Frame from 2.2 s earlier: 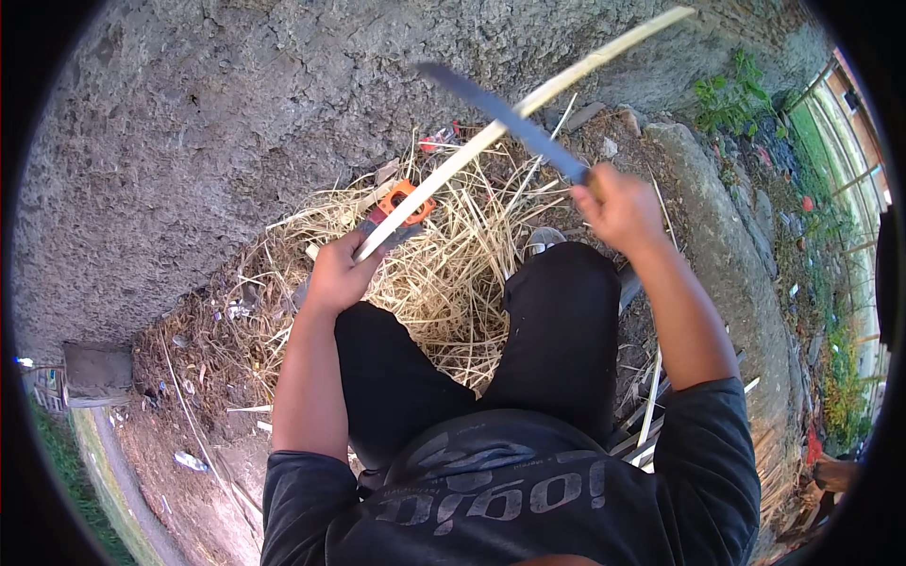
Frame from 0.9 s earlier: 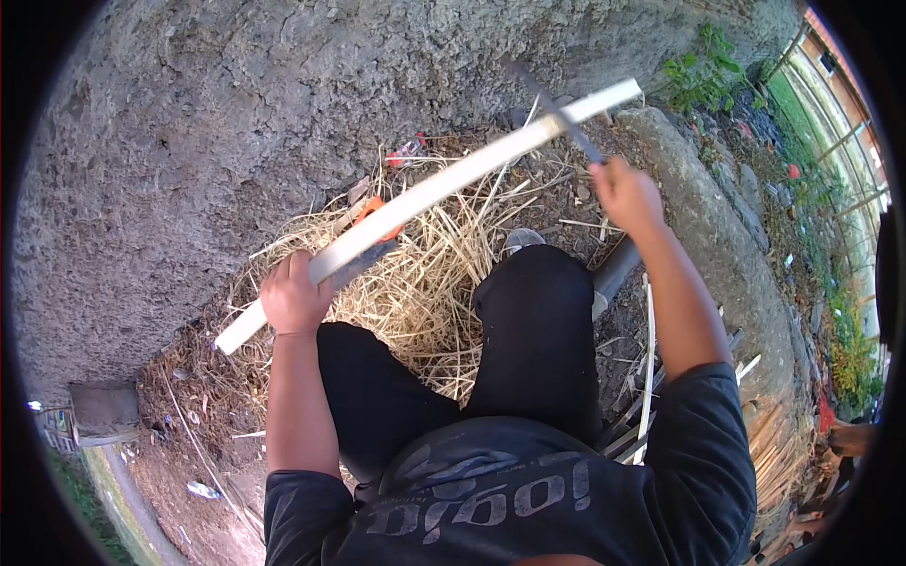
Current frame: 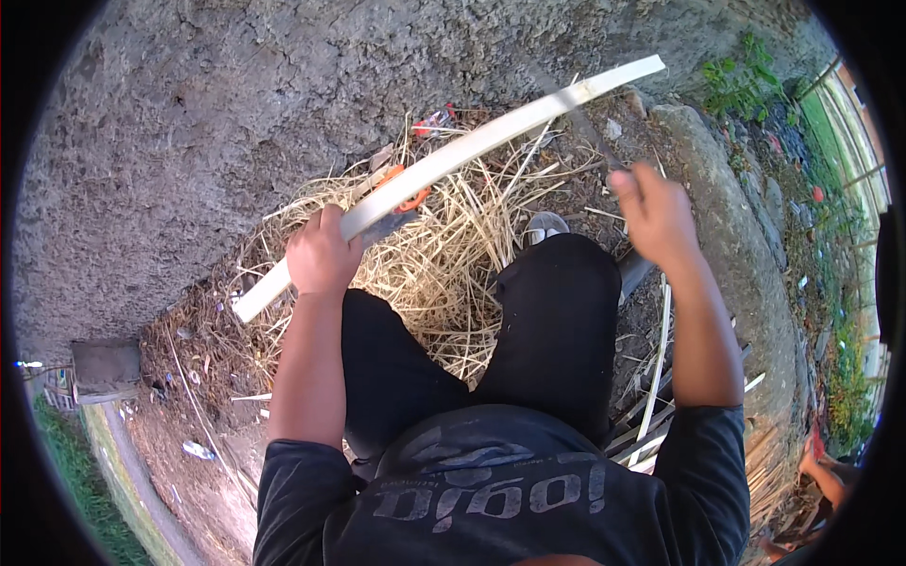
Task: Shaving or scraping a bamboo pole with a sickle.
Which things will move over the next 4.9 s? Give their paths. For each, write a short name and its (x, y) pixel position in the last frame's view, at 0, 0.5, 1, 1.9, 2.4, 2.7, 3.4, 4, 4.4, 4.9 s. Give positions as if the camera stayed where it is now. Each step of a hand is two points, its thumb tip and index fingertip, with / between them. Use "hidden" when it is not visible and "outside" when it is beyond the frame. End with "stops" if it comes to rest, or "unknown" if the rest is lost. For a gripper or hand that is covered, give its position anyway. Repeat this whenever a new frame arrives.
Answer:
long flat bamboo strip: (446, 158) (438, 184) (452, 145) (422, 169) (381, 189) (388, 200) (385, 199) (376, 199) stops
long knife with wooden handle: (585, 127) (649, 123) (640, 104) (650, 81) (408, 76) (418, 97) (429, 96) (420, 103) stops
left hand: (346, 232)/(335, 216) (343, 231)/(333, 215) (326, 232)/(317, 218) (287, 273)/(282, 257) (300, 275)/(276, 280) stops
right hand: (614, 170)/(631, 188) (662, 155)/(676, 178) (644, 154)/(662, 167) (654, 155)/(658, 173) (430, 159)/(456, 170) (441, 175)/(466, 183) (450, 170)/(475, 180) (449, 176)/(468, 184) stops

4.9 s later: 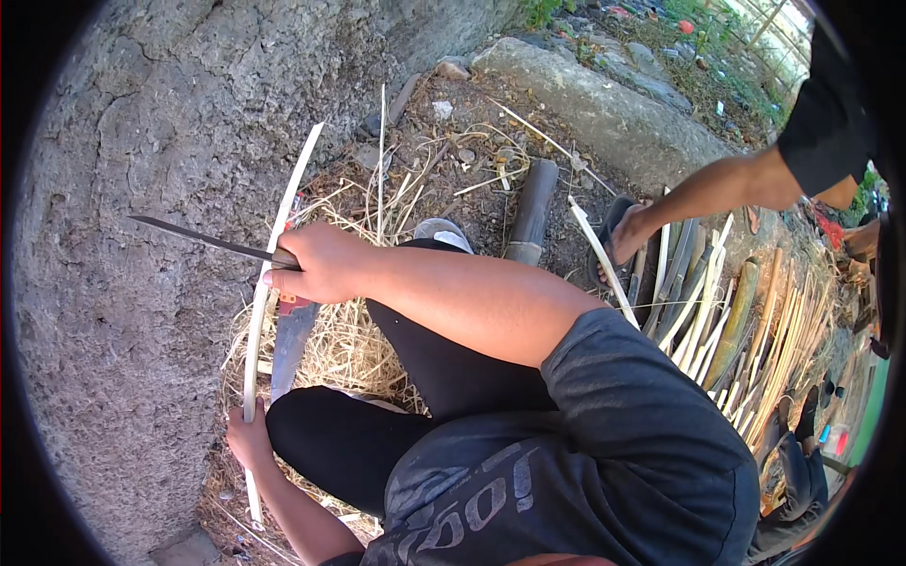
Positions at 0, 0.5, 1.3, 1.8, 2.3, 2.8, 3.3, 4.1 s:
long flat bamboo strip: (258, 311) (258, 310) (253, 301) (258, 295) (280, 293) (308, 295) (317, 291) (319, 289)
long knife with wooden handle: (219, 243) (222, 241) (223, 228) (219, 231) (219, 227) (230, 222) (239, 207) (239, 212)
left hand: (257, 396)/(247, 412) (258, 397)/(248, 412) (254, 397)/(244, 410) (240, 365)/(223, 370) (258, 342)/(239, 347) (291, 333)/(270, 338) (295, 333)/(275, 338) (298, 334)/(278, 338)
right hand: (271, 277)/(293, 268) (274, 276)/(291, 261) (276, 270)/(299, 258) (277, 273)/(300, 254) (276, 268)/(302, 252) (278, 264)/(303, 248) (281, 248)/(305, 237) (277, 250)/(303, 241)

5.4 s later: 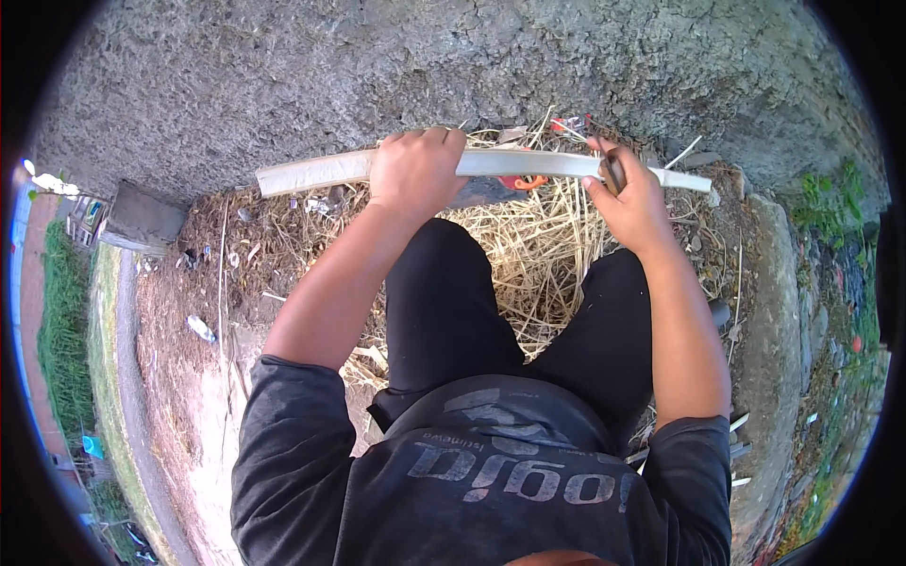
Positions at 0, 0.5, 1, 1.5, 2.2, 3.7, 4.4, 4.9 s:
long flat bamboo strip: (495, 161) (519, 171) (532, 174) (571, 177) (542, 138) (517, 132) (528, 130) (528, 128)
long knife with wooden handle: (606, 166) (569, 98) (573, 106) (601, 111) (523, 145) hidden (518, 151) (554, 115)
left hand: (457, 169)/(446, 149) (468, 175)/(467, 149) (466, 180)/(452, 139) (387, 246)/(369, 227) (466, 241)/(441, 220) (446, 210)/(427, 223) (441, 217)/(421, 227) (400, 240)/(377, 252)
right hand: (588, 174)/(598, 148) (596, 180)/(605, 171) (597, 183)/(613, 173) (612, 170)/(625, 159) (572, 204)/(605, 199) (605, 169)/(606, 206) (580, 199)/(610, 198) (620, 167)/(638, 171)

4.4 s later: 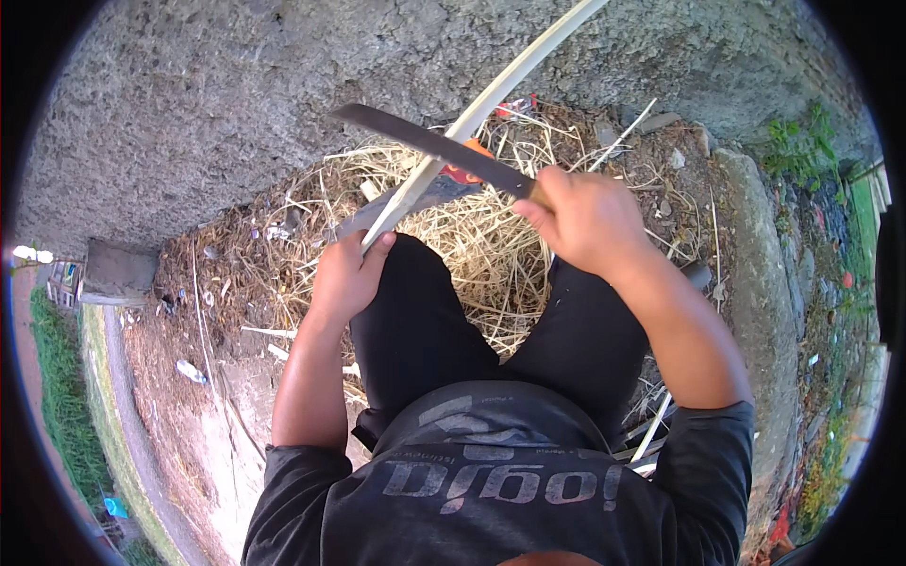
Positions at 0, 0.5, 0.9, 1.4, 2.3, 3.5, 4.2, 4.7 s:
long flat bamboo strip: (467, 125) (469, 121) (468, 129) (467, 141) (472, 135) (500, 161) (470, 126) (455, 128)
long knife with wooden handle: (453, 151) (489, 105) (584, 52) (591, 54) (482, 160) (641, 111) (476, 130) (548, 57)
left hand: (389, 231)/(373, 243) (354, 259)/(336, 274) (359, 257)/(340, 274) (361, 262)/(343, 275) (350, 278)/(335, 279) (346, 279)/(329, 268) (338, 272)/(322, 298) (342, 271)/(326, 292)
right hand: (527, 191)/(561, 184) (568, 149)/(590, 149) (622, 104)/(640, 125) (613, 106)/(633, 123) (556, 171)/(583, 163) (650, 134)/(662, 150) (547, 164)/(570, 163) (595, 107)/(617, 124)

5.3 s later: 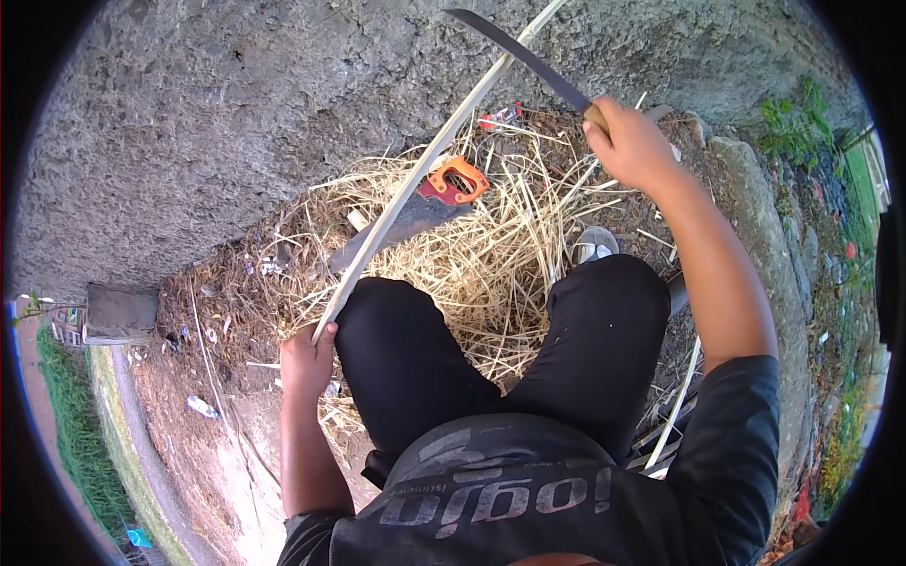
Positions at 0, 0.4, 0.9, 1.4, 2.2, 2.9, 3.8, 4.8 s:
long flat bamboo strip: (423, 166) (432, 154) (428, 158) (425, 163) (444, 144) (443, 141) (412, 146) (399, 141)
long knife with wooden handle: (535, 65) (543, 65) (426, 194) (433, 190) (600, 26) (595, 27) (580, 79) (555, 35)
left hand: (333, 318)/(321, 338) (334, 318)/(322, 337) (334, 318)/(323, 341) (334, 318)/(322, 337) (337, 317)/(324, 334) (333, 321)/(321, 339) (295, 340)/(288, 360) (318, 330)/(312, 350)
right hand: (585, 118)/(603, 118) (598, 130)/(619, 124) (526, 204)/(533, 187) (539, 199)/(536, 184) (628, 89)/(633, 82) (640, 89)/(645, 85) (618, 146)/(636, 161) (596, 80)/(615, 102)

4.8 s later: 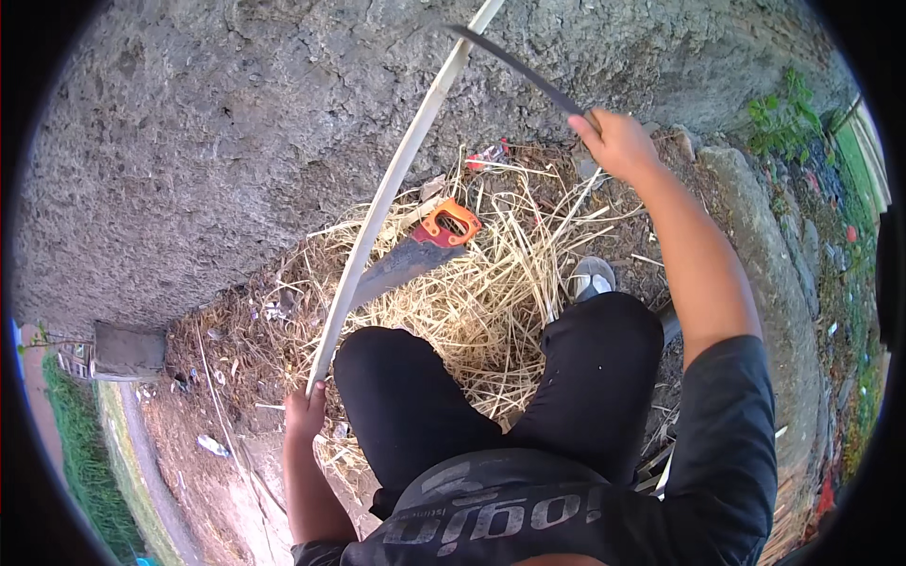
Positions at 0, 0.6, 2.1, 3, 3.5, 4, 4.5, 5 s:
long flat bamboo strip: (388, 190) (398, 194) (403, 193) (400, 200) (407, 197) (402, 197) (410, 205) (405, 273)
long knife with wooden handle: (528, 74) (489, 121) (545, 56) (492, 107) (563, 51) (523, 48) (522, 100) (580, 165)
right hand: (571, 116)/(593, 134) (549, 142)/(578, 148) (576, 109)/(599, 127) (547, 133)/(577, 143) (579, 99)/(599, 122) (559, 96)/(585, 116) (566, 131)/(594, 135) (611, 199)/(621, 223)

